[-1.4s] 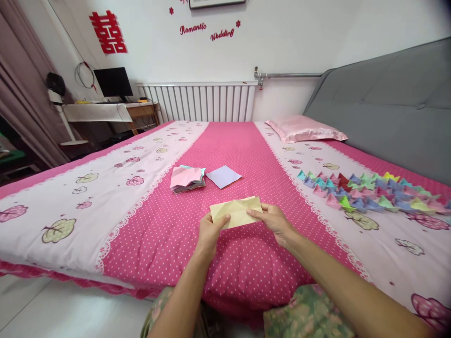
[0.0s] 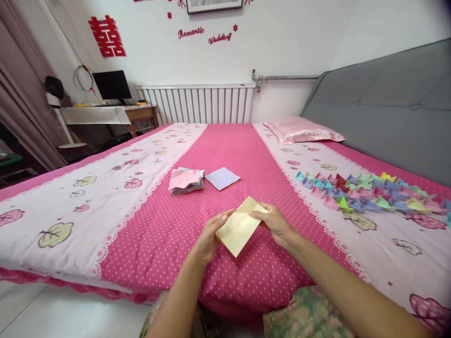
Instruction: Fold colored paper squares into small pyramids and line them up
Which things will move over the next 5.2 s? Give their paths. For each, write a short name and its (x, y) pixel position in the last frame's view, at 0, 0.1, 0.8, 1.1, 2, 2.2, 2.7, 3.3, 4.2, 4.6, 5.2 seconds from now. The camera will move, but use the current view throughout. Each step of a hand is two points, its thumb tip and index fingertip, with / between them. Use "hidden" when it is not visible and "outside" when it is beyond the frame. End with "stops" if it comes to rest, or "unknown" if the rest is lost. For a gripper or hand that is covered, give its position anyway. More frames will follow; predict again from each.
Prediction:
yellow origami paper: (240, 226) (240, 236) (237, 238) (237, 238) (241, 238) (242, 238) (246, 237) (252, 233) (243, 230) (245, 232) (243, 234)
left hand: (229, 216)/(236, 212) (234, 221)/(239, 215) (232, 224)/(237, 218) (236, 221)/(238, 220) (241, 224)/(241, 230) (241, 223)/(242, 228) (242, 225)/(246, 223) (243, 235)/(250, 223) (238, 220)/(240, 214) (240, 222)/(242, 214) (237, 219)/(239, 217)
right hand: (248, 213)/(248, 208) (245, 218)/(244, 213) (252, 211)/(247, 213) (245, 216)/(246, 211) (240, 219)/(241, 221) (243, 213)/(242, 219) (249, 206)/(244, 210) (254, 202)/(247, 204) (251, 204)/(246, 208) (245, 213)/(244, 211) (243, 213)/(243, 215)

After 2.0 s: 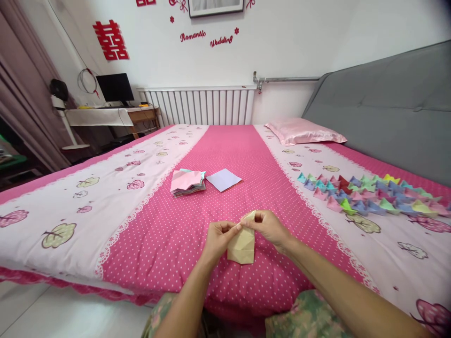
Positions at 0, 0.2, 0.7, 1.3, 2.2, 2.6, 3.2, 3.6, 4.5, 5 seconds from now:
yellow origami paper: (242, 240) (244, 240) (248, 239) (254, 235) (245, 232) (247, 235) (245, 236) (245, 237) (249, 237) (245, 237)
left hand: (243, 227)/(242, 232) (243, 225)/(244, 230) (244, 227)/(248, 225) (245, 237)/(252, 225) (240, 222)/(242, 216) (242, 224)/(244, 216) (239, 222)/(240, 219) (238, 222)/(240, 221) (244, 227)/(244, 225) (243, 225)/(249, 229)
right hand: (242, 221)/(242, 223) (245, 215)/(244, 221) (251, 208)/(246, 212) (256, 204)/(248, 206) (253, 206)/(248, 210) (247, 215)/(246, 213) (245, 215)/(244, 216) (245, 222)/(244, 216) (251, 209)/(248, 213) (243, 220)/(239, 211)

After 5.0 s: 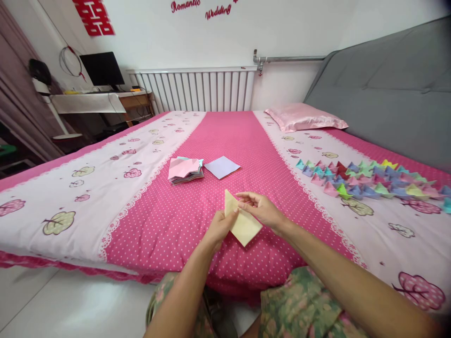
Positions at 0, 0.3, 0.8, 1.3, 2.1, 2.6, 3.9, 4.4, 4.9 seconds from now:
yellow origami paper: (241, 221) (227, 205) (228, 206) (225, 204) (235, 208) (231, 208) (233, 202) (231, 202) (218, 208)
left hand: (240, 209)/(246, 213) (227, 201)/(229, 199) (235, 209)/(233, 202) (232, 207)/(230, 202) (229, 202)/(236, 205) (226, 200)/(231, 203) (229, 207)/(224, 198) (234, 205)/(234, 200) (223, 205)/(223, 200)
right hand: (239, 205)/(236, 197) (241, 204)/(239, 199) (243, 199)/(240, 200) (238, 208)/(234, 204) (244, 209)/(242, 194) (245, 209)/(238, 198) (244, 205)/(242, 194) (239, 204)/(237, 201) (238, 215)/(227, 215)

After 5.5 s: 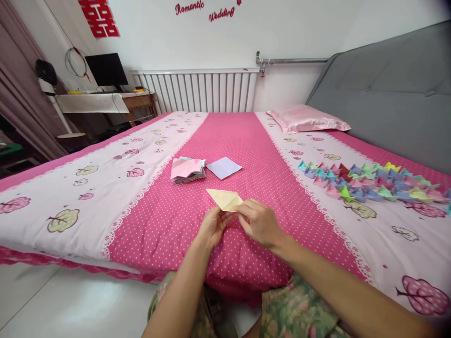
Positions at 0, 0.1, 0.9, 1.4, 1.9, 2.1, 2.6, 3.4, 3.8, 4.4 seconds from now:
yellow origami paper: (226, 200) (226, 199) (226, 201) (237, 211) (241, 208) (242, 207) (242, 210) (239, 215) (238, 216) (241, 220)
left hand: (226, 205)/(229, 202) (221, 199)/(228, 197) (229, 201)/(234, 193) (244, 219)/(246, 207) (242, 212)/(246, 212) (239, 209)/(243, 211) (238, 209)/(244, 212) (239, 207)/(241, 213) (240, 209)/(234, 205) (240, 211)/(236, 214)
right hand: (241, 215)/(233, 212) (241, 214)/(233, 212) (238, 210)/(242, 203) (238, 210)/(239, 197) (247, 201)/(247, 198) (248, 203)/(248, 200) (246, 206)/(245, 200) (244, 211)/(241, 205) (244, 208)/(243, 211) (245, 208)/(247, 205)

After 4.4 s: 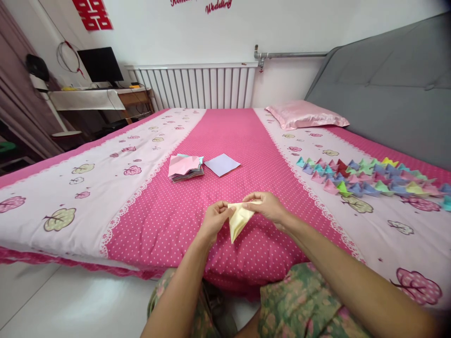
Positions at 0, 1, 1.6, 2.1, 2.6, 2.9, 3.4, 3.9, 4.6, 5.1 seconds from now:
yellow origami paper: (239, 217) (240, 198) (243, 204) (244, 203) (247, 211) (244, 209) (237, 214) (238, 206) (242, 208) (242, 209)
left hand: (237, 208)/(234, 211) (236, 202)/(238, 206) (239, 203)/(240, 206) (237, 203)/(240, 208) (239, 203)/(246, 205) (251, 211)/(249, 198) (236, 214)/(240, 199) (228, 206)/(234, 194) (238, 210)/(239, 195) (239, 215)/(239, 203)
right hand: (242, 205)/(244, 202) (240, 198)/(241, 202) (245, 194)/(241, 194) (244, 204)/(240, 198) (242, 203)/(244, 205) (244, 204)/(242, 195) (246, 207)/(234, 200) (247, 201)/(238, 199) (245, 218)/(241, 207) (244, 214)/(237, 199)

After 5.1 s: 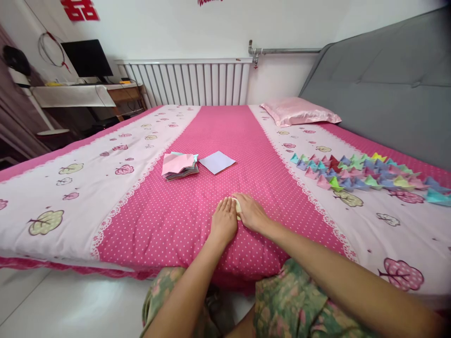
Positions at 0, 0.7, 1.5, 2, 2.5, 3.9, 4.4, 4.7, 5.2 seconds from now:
yellow origami paper: (237, 207) (234, 208) (236, 206) (237, 206) (235, 205) (236, 206) (235, 198) (233, 198) (235, 203)
left hand: (235, 213)/(234, 201) (238, 220)/(233, 208) (230, 214)/(232, 208) (228, 210)/(231, 209) (225, 205)/(225, 209) (221, 210)/(229, 203) (227, 213)/(232, 198) (228, 202)/(230, 200) (226, 206)/(224, 201)
right hand: (239, 212)/(232, 197) (237, 220)/(231, 205) (249, 210)/(237, 202) (245, 208)/(239, 201) (242, 203)/(241, 204) (251, 206)/(238, 200) (240, 198)/(235, 196) (238, 200)/(236, 198) (242, 207)/(238, 196)

